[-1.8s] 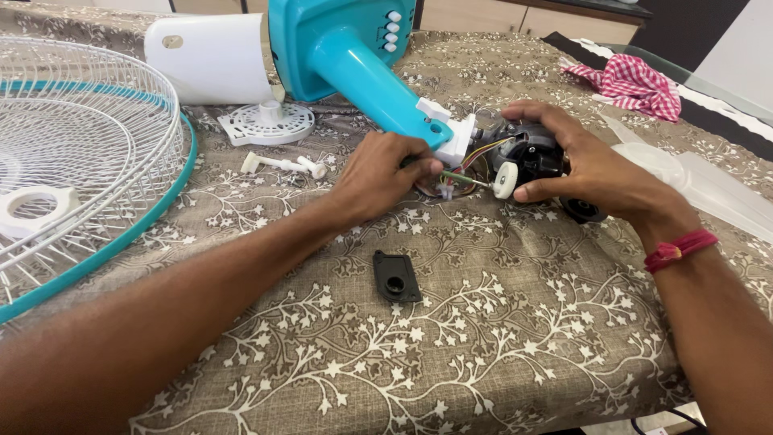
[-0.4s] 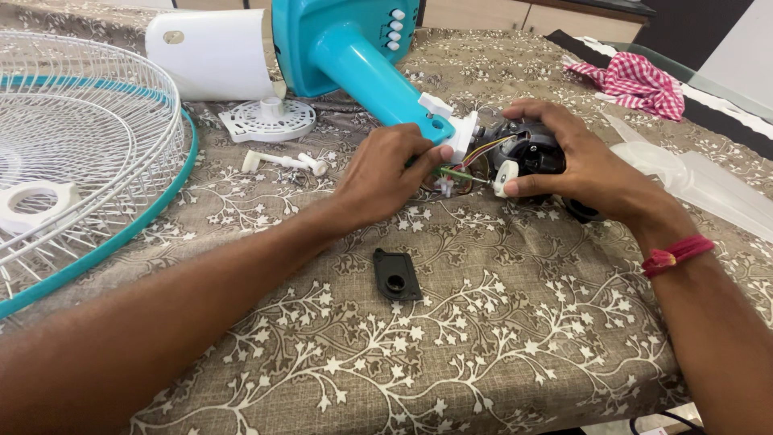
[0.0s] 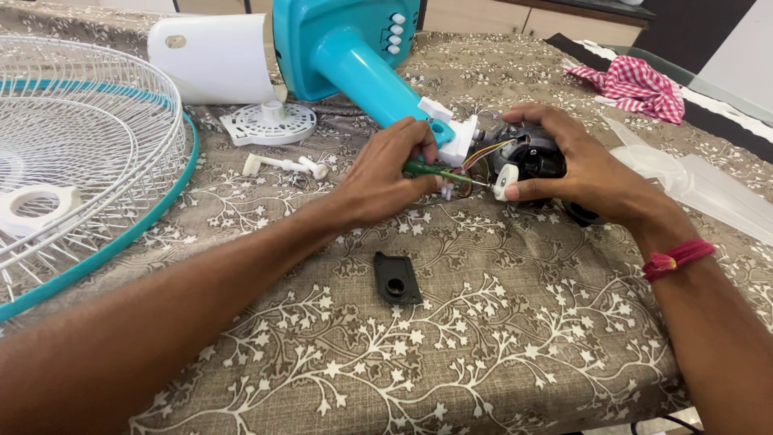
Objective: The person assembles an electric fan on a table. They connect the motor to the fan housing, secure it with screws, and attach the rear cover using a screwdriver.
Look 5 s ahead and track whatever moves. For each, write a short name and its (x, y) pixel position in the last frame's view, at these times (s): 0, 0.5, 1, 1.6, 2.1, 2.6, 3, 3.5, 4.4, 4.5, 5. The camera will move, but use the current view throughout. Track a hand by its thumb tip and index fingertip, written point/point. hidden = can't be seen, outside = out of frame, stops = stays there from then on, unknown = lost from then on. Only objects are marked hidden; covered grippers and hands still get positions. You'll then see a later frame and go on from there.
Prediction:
green screwdriver: (440, 172) (434, 172) (420, 223) (432, 233) (433, 240) (428, 240) (386, 218) (217, 223) (410, 248) (415, 244) (394, 213)
left hand: (436, 189)/(418, 162) (436, 147)/(420, 152) (468, 187)/(472, 174) (476, 193)/(477, 186) (491, 179)/(466, 192) (475, 186)/(464, 194) (424, 162)/(426, 165) (239, 186)/(249, 179) (450, 207)/(456, 186) (453, 200)/(454, 179) (422, 156)/(410, 175)
right hand: (508, 202)/(508, 123) (509, 197)/(508, 123) (508, 197)/(507, 121) (507, 199)/(505, 123) (507, 199)/(506, 123) (506, 199)/(505, 123) (504, 198)/(505, 123) (503, 196)/(504, 123) (504, 218)/(503, 125) (503, 217)/(503, 127) (507, 165)/(505, 123)

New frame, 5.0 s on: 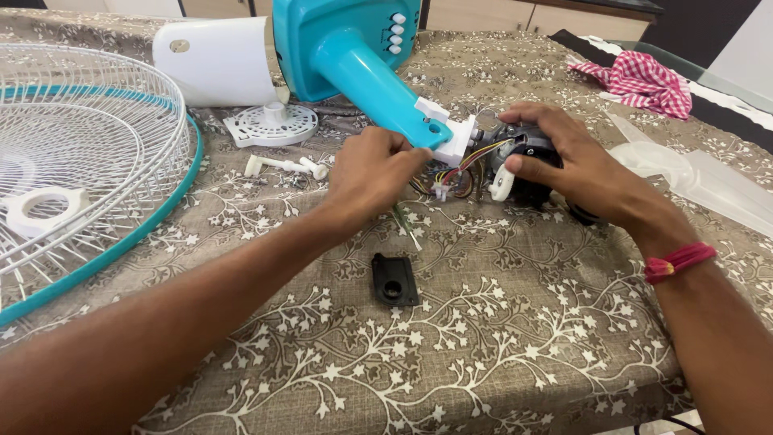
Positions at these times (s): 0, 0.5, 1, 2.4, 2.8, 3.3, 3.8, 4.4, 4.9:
green screwdriver: (397, 214) (332, 233) (325, 180) stops
black fan motor with white gear: (527, 163) (516, 150) stops
left hand: (424, 156)/(412, 176) (393, 190)/(357, 191) (433, 139)/(425, 149) (427, 128)/(413, 140) (426, 131)/(413, 140) (425, 128)/(421, 144) (420, 132)/(415, 145) (422, 129)/(420, 144) (422, 129)/(421, 147)
right hand: (511, 165)/(508, 122) (503, 120)/(498, 100) (454, 113)/(425, 103) (418, 104)/(443, 99) (440, 114)/(412, 93) (413, 117)/(432, 105) (410, 123)/(422, 103) (448, 113)/(406, 83) (422, 122)/(434, 107)

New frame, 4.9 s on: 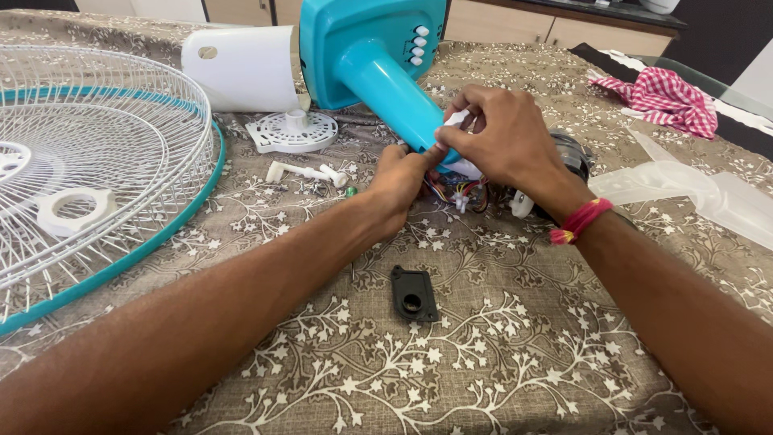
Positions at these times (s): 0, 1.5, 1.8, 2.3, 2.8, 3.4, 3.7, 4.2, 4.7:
left hand: (443, 142)/(441, 160) (444, 143)/(443, 158) (445, 144)/(442, 159) (444, 145)/(394, 128) (454, 170)/(457, 140) (440, 167)/(432, 102) (447, 154)/(440, 106) (448, 157)/(425, 108) (448, 163)/(449, 132)
right hand: (445, 136)/(457, 121) (468, 128)/(439, 93) (459, 133)/(451, 116) (475, 120)/(472, 106) (478, 118)/(480, 96) (470, 127)/(465, 103) (473, 124)/(473, 105) (458, 132)/(461, 95) (467, 111)/(473, 101)

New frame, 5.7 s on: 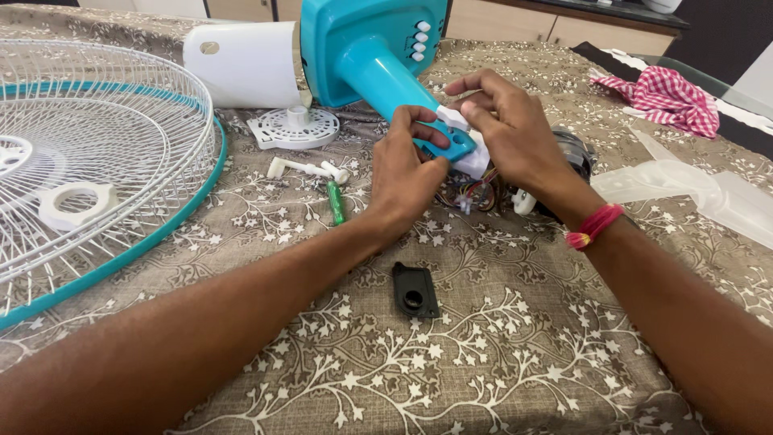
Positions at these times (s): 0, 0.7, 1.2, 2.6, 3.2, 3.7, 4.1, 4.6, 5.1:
green screwdriver: (337, 211) (337, 211) (337, 211) (382, 203) (503, 70) (494, 74) (494, 75) (489, 76) (483, 73)
white wing knob: (452, 117) (430, 116) hidden hidden (245, 160) stops
left hand: (438, 162)/(429, 116) (430, 115)/(417, 113) (312, 117)/(327, 129) (235, 192)/(244, 165) (421, 145)/(422, 161) (445, 142)/(454, 154) stops
right hand: (466, 104)/(454, 92) (438, 142)/(434, 109) (428, 157)/(415, 143) (365, 212)/(376, 200) (504, 58)/(514, 25) (485, 70)/(492, 39) (475, 67)/(491, 47) (483, 62)/(472, 21) (488, 60)/(489, 23)

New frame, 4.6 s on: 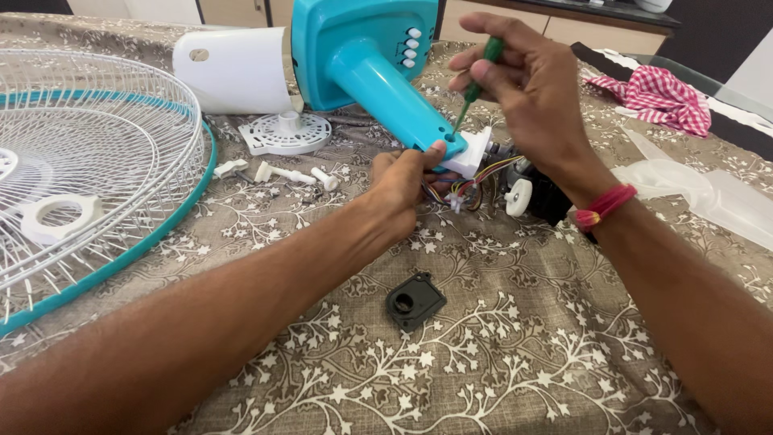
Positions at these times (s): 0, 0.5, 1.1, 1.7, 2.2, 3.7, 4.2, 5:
right hand: (473, 64)/(461, 23) (478, 63)/(477, 25) (469, 74)/(477, 32) (465, 77)/(480, 34) (461, 82)/(476, 38) (462, 82)/(474, 33) (474, 78)/(476, 28) (486, 69)/(477, 36)

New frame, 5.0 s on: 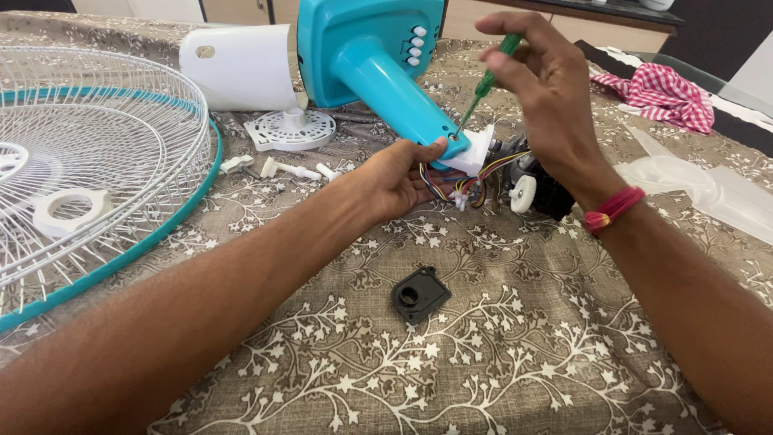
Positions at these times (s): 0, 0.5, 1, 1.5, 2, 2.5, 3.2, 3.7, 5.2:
green screwdriver: (490, 76) (487, 80) (483, 83) (482, 79) (486, 77) (495, 74) (507, 70) hidden hidden
long metal bolt: (453, 137) (453, 137) (453, 139) (454, 136) (452, 134) (453, 134) (458, 134) hidden (349, 186)
left hand: (443, 142)/(448, 149) (440, 142)/(448, 147) (438, 139)/(451, 148) (438, 138)/(448, 146) (439, 138)/(445, 147) (440, 142)/(448, 156) (443, 127)/(460, 152) (436, 131)/(455, 142) (294, 151)/(279, 194)
right hand: (492, 64)/(483, 31) (498, 73)/(486, 36) (470, 83)/(472, 33) (468, 78)/(475, 36) (486, 68)/(484, 27) (500, 59)/(496, 16) (524, 46)/(520, 22) (458, 122)/(464, 98) (342, 163)/(357, 162)

